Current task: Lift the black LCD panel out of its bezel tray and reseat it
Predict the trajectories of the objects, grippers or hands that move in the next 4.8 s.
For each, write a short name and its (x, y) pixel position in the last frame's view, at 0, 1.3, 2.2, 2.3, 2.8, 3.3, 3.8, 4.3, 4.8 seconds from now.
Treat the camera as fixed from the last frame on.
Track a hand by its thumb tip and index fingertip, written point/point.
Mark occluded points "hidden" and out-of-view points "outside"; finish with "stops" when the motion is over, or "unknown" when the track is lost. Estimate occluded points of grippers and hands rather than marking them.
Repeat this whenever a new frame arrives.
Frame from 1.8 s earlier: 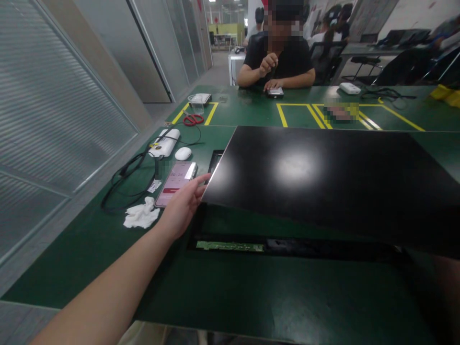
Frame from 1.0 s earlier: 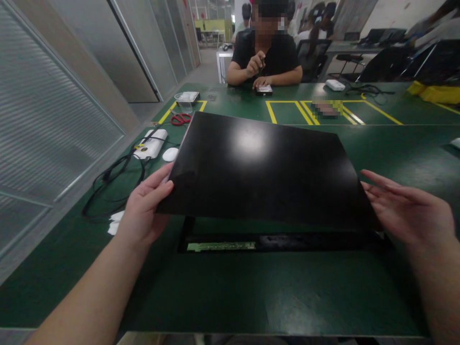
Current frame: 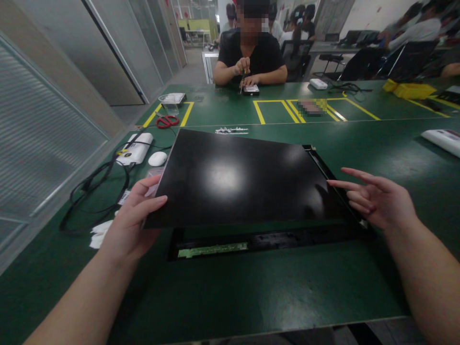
black LCD panel: (246, 182) (252, 184) (256, 185) (256, 185) (257, 186) (257, 186) (257, 186) (263, 185) (267, 188)
left hand: (177, 198)/(165, 178) (189, 204)/(173, 184) (192, 205)/(178, 186) (192, 206)/(179, 187) (192, 207)/(182, 189) (193, 208)/(183, 190) (194, 206)/(193, 182) (192, 198)/(190, 184) (194, 207)/(194, 195)
right hand: (356, 176)/(344, 171) (353, 178)/(350, 181) (340, 184)/(340, 186) (338, 185)/(339, 188) (337, 186)/(336, 188) (336, 187)/(334, 186) stops

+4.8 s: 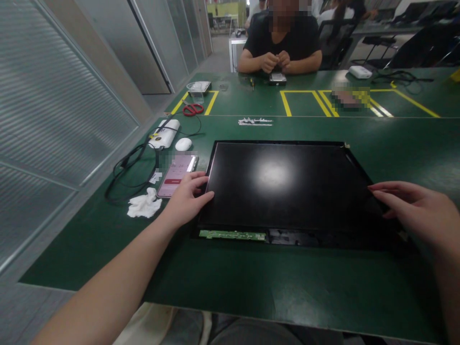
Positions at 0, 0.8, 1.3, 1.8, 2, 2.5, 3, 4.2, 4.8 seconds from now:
left hand: (215, 192)/(215, 182) (214, 193)/(214, 183) (214, 196)/(215, 179) (221, 199)/(217, 180) (221, 198)/(214, 179) (212, 185)/(206, 163) (212, 189)/(206, 166) (214, 191)/(207, 171) (215, 190)/(210, 174)
right hand: (371, 194)/(369, 190) (373, 193)/(371, 190) (372, 194)/(370, 191) (385, 188)/(380, 184) (381, 191)/(377, 185) (377, 193)/(374, 187) stops

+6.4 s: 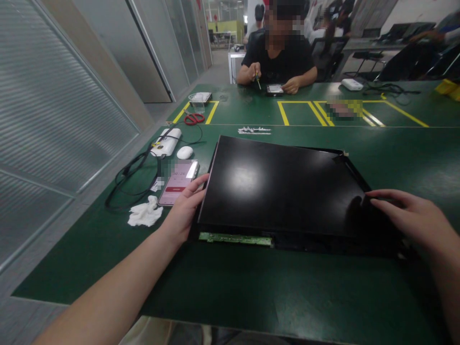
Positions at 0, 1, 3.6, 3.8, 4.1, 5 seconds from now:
black LCD panel: (284, 186) (285, 186) (324, 178) (350, 174) (370, 172) (428, 164)
left hand: (214, 189)/(211, 176) (217, 186)/(222, 177) (201, 179)/(227, 180) (204, 186)/(232, 185) (214, 199)/(236, 193) (223, 213)/(238, 202)

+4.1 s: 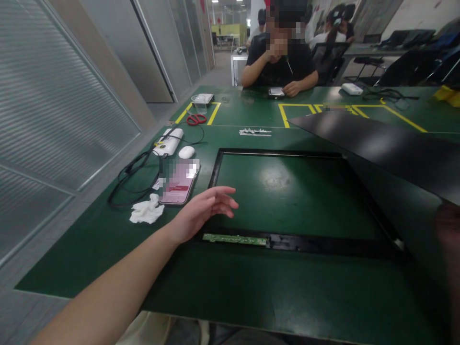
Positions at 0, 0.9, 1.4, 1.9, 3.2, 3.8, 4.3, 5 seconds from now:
black LCD panel: (366, 174) (423, 168) (427, 169) (418, 172) (420, 169) (358, 177) (301, 184) (258, 183)
left hand: (215, 197)/(236, 193) (223, 212)/(238, 201) (227, 217)/(239, 204) (231, 221)/(240, 207) (235, 224)/(243, 206) (230, 206)/(236, 191) (192, 180)/(202, 165) (180, 173)/(187, 156)

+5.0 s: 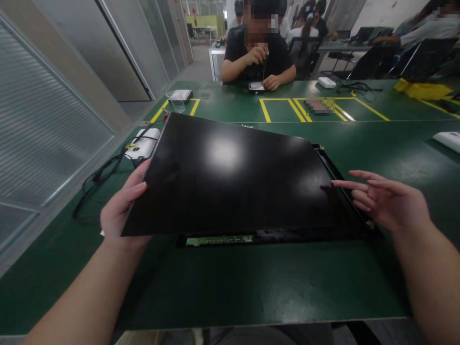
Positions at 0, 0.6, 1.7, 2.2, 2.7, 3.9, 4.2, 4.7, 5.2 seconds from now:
black LCD panel: (239, 180) (253, 181) (263, 183) stops
left hand: (151, 177)/(159, 158) (182, 184)/(185, 168) (197, 190)/(196, 172) (199, 191)/(199, 175) (198, 192)/(199, 174) (203, 197)/(202, 178) stops
right hand: (364, 183)/(351, 174) (361, 180)/(358, 181) (361, 180)/(362, 185) (347, 183)/(343, 187) (341, 187)/(340, 188) stops

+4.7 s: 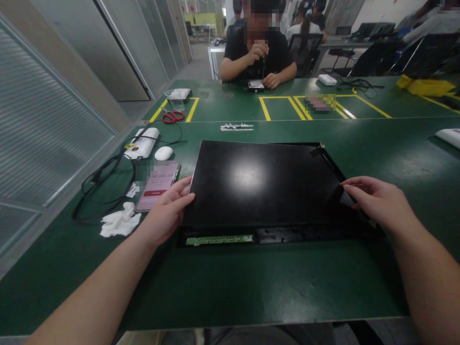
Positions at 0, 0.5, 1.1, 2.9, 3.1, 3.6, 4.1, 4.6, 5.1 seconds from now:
left hand: (203, 197)/(202, 177) (202, 197)/(201, 178) (202, 198)/(201, 179) (200, 195)/(202, 177) (201, 197)/(202, 178) (197, 194)/(197, 177) (200, 198)/(199, 184) (201, 203)/(202, 189) (198, 202)/(203, 188)

